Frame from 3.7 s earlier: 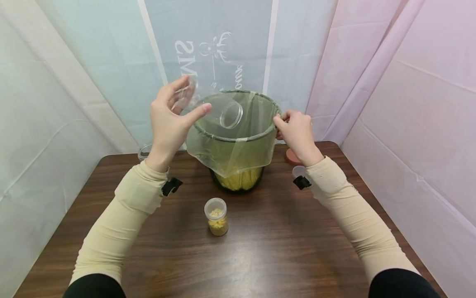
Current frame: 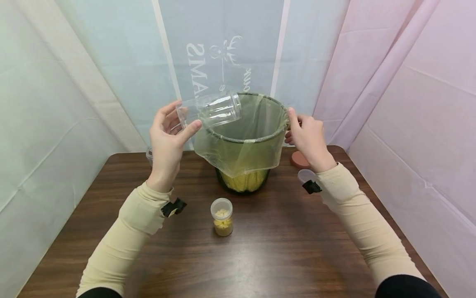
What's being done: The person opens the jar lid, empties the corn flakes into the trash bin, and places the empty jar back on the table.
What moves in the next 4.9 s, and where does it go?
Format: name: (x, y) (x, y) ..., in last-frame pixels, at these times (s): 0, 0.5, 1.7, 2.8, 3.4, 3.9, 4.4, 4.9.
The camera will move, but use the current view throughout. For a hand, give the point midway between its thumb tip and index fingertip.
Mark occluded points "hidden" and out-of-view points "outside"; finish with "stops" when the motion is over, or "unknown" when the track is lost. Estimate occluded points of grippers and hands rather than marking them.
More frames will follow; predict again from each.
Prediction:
tall empty clear plastic jar: (210, 112) (207, 113) (185, 120) (175, 133) (170, 142) (168, 149) (167, 160) (165, 162)
left hand: (192, 111) (192, 120) (188, 134) (178, 144) (178, 151) (177, 161) (176, 166) (173, 169)
right hand: (293, 119) (297, 123) (301, 137) (295, 160) (292, 174) (289, 183) (289, 188) (291, 189)

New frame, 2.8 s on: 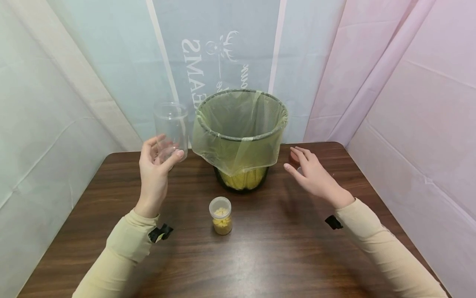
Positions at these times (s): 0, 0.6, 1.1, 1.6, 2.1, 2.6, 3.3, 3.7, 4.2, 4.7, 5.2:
tall empty clear plastic jar: (171, 132) (166, 141) (164, 148) (163, 160) (162, 161) (160, 164) (156, 168) (155, 168) (154, 170) stops
left hand: (175, 144) (174, 150) (174, 161) (173, 165) (170, 168) (166, 172) (161, 175) (159, 176) (158, 176) stops
right hand: (293, 157) (290, 172) (288, 181) (288, 186) (290, 187) (295, 186) unknown

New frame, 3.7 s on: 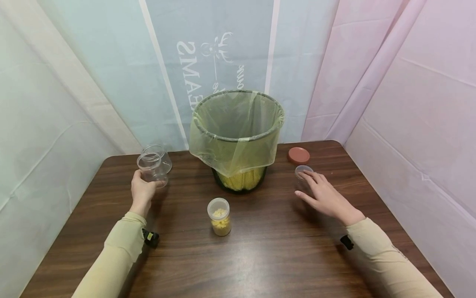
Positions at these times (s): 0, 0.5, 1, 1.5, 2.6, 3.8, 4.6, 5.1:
left hand: (157, 178) (155, 179) (156, 181) (156, 182) (142, 173) (174, 172) (183, 178) (183, 181)
right hand: (303, 184) (307, 182) (311, 181) (311, 181) (301, 186) (254, 203) (223, 208) (219, 212)

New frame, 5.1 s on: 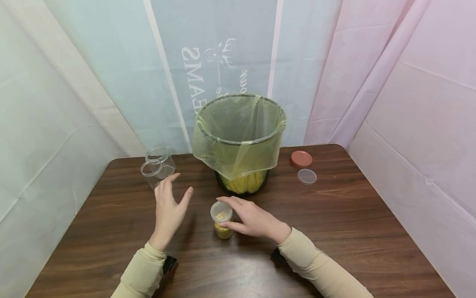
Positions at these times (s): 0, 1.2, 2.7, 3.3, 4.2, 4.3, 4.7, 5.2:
clear jar of corn flakes: (222, 223) (235, 217) (247, 196) (247, 196) (250, 199) stops
translucent ribbed screw lid: (222, 211) (241, 202) (263, 180) (263, 179) (268, 185) (268, 186) (271, 187) (272, 188)
left hand: (187, 183) (218, 197) (251, 201) (251, 199) (251, 200) (252, 200) (254, 202) (259, 207)
right hand: (221, 214) (242, 205) (262, 181) (264, 178) (270, 176) (271, 176) (275, 179) (276, 180)

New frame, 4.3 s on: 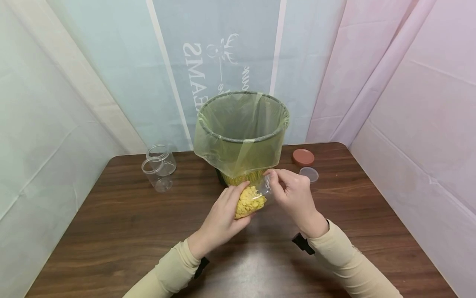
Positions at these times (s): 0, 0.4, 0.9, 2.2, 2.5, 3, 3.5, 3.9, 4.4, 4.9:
left hand: (254, 199) (256, 201) (261, 206) (256, 199) (258, 204) (256, 202) (253, 198) (253, 199) (254, 202) (252, 198)

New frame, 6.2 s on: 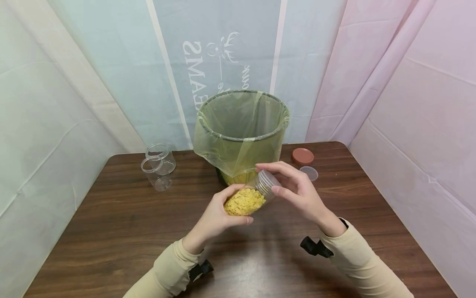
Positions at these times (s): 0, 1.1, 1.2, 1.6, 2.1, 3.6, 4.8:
clear jar of corn flakes: (248, 198) (249, 192) (247, 191) (241, 189) (234, 188) (221, 185) (209, 186)
translucent ribbed screw lid: (269, 183) (290, 168) (291, 168) (294, 169) (295, 170) (305, 176) (313, 184)
left hand: (257, 206) (256, 204) (255, 203) (250, 200) (244, 197) (231, 193) (220, 193)
right hand: (268, 179) (293, 163) (294, 163) (296, 165) (297, 165) (306, 173) (316, 182)

